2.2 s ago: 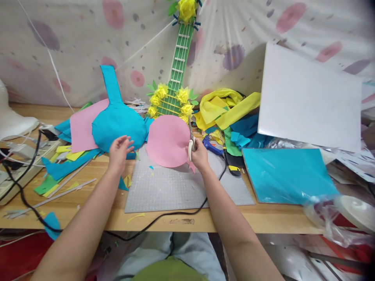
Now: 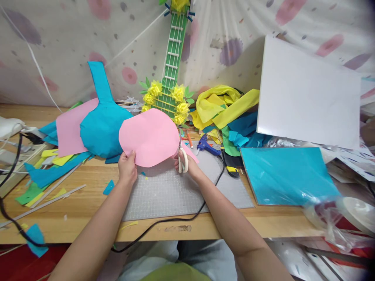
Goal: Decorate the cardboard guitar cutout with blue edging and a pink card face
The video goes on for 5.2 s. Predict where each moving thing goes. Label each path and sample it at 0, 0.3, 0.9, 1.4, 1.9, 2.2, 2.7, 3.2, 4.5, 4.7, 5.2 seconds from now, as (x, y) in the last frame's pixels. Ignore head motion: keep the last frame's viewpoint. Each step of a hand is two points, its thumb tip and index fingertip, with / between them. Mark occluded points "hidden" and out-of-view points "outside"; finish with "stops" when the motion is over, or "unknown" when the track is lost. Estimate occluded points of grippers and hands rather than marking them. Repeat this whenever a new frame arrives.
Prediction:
pink oval card: (149, 138) (149, 139) (150, 139) (151, 140) (151, 141) (151, 140) (153, 141) (157, 142) (155, 143) (156, 144) (158, 145)
white-handled scissors: (182, 155) (182, 156) (183, 157) (183, 157) (184, 156) (185, 156) (187, 155) (190, 154) stops
left hand: (135, 150)/(133, 148) (136, 150)/(133, 148) (135, 151)/(134, 148) (137, 152)/(135, 149) (137, 152)/(135, 150) (137, 152)/(134, 150) (140, 152)/(137, 150) (142, 152)/(139, 150) stops
right hand: (178, 150)/(174, 158) (177, 152)/(176, 159) (177, 153)/(177, 161) (176, 154)/(178, 161) (177, 155)/(179, 161) (180, 153)/(181, 161) (184, 152)/(182, 160) (185, 150)/(185, 159) (184, 154)/(187, 160) (185, 153)/(187, 160) (188, 150)/(187, 159)

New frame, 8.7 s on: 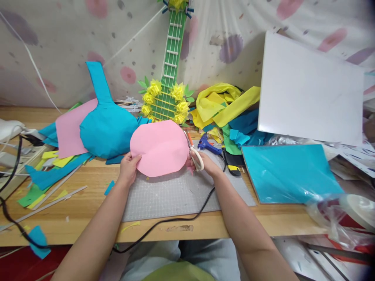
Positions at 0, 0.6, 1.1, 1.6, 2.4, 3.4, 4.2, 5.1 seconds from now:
pink oval card: (159, 148) (159, 149) (161, 152) (161, 152) (157, 153) (159, 156) (159, 156) (156, 157)
right hand: (190, 151)/(190, 160) (189, 153)/(192, 160) (191, 151)/(191, 160) (191, 152)/(193, 160) (190, 156)/(194, 161) (189, 156)/(193, 162) (189, 156)/(194, 161) (189, 159)/(194, 163)

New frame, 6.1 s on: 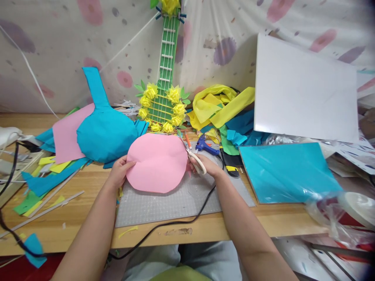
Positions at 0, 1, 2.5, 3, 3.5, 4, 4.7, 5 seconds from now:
pink oval card: (157, 163) (156, 163) (159, 152) (176, 150) (179, 148) (207, 127) (153, 163) (155, 164)
white-handled scissors: (194, 158) (193, 158) hidden hidden hidden (183, 170) stops
blue-edged cardboard guitar cutout: (105, 128) (105, 128) (105, 128) (110, 130) (88, 107) (112, 154) (124, 165) (124, 165)
left hand: (139, 162)/(136, 158) (137, 162)/(135, 157) (140, 156)/(139, 154) (114, 105)/(90, 97) (70, 80)/(64, 84) (78, 143)/(83, 130) (110, 169)/(111, 172) (152, 164)/(154, 153)
right hand: (188, 159)/(191, 163) (188, 160)/(192, 164) (179, 151)/(180, 150) (196, 152)/(195, 150) (199, 152)/(198, 150) (225, 144)/(224, 144) (150, 194)/(146, 184) (167, 165)/(160, 157)

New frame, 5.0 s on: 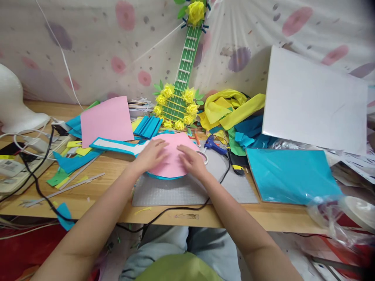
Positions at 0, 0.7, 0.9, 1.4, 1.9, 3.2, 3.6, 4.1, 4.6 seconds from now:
dark blue glue gun: (213, 145) (213, 145) (213, 145) (213, 145) (213, 145) (213, 145) (213, 145) (211, 143) (226, 139)
left hand: (167, 154)/(168, 145) (172, 164)/(170, 151) stops
right hand: (181, 156)/(175, 149) (190, 156)/(189, 146) (190, 157)/(191, 144) (190, 157)/(188, 147) (190, 157)/(188, 147) (188, 158)/(189, 147) (204, 149)/(204, 143) (215, 149)/(214, 143) (222, 146)/(222, 142)

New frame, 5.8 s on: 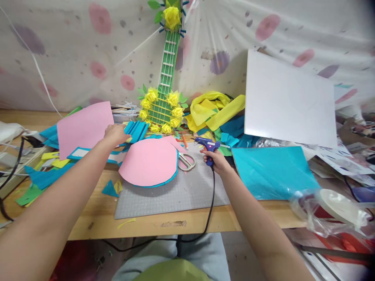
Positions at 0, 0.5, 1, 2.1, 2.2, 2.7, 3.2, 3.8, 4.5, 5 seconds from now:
pink oval card: (149, 162) (150, 162) (152, 160) (142, 146) (143, 147) (154, 150) (166, 152) (166, 153) (168, 152) (172, 158)
white-handled scissors: (185, 161) (185, 161) hidden (176, 159) (177, 159) (193, 147) (196, 148) (196, 148) (196, 148) hidden
blue-edged cardboard guitar cutout: (122, 158) (122, 159) (124, 160) (115, 152) (116, 151) (127, 155) (139, 157) stops
dark blue glue gun: (209, 146) (196, 146) (193, 143) (181, 147) (181, 146) (198, 139) (206, 136) (189, 139) (199, 138) (189, 129)
left hand: (131, 134)/(127, 128) (121, 160)/(131, 148) (121, 169)/(132, 143) (116, 162)/(121, 140) (116, 163)/(121, 140) (128, 165)/(134, 139) (143, 159)/(143, 138) (159, 130)/(159, 129) (154, 147)/(142, 135) (148, 145)/(141, 136)
right hand: (202, 151)/(205, 150) (189, 151)/(191, 147) (185, 149)/(189, 144) (180, 158)/(187, 142) (180, 157)/(187, 141) (195, 148)/(203, 134) (201, 140)/(204, 138) (186, 143)/(187, 145) (194, 140)/(196, 141) (184, 133)/(187, 135)

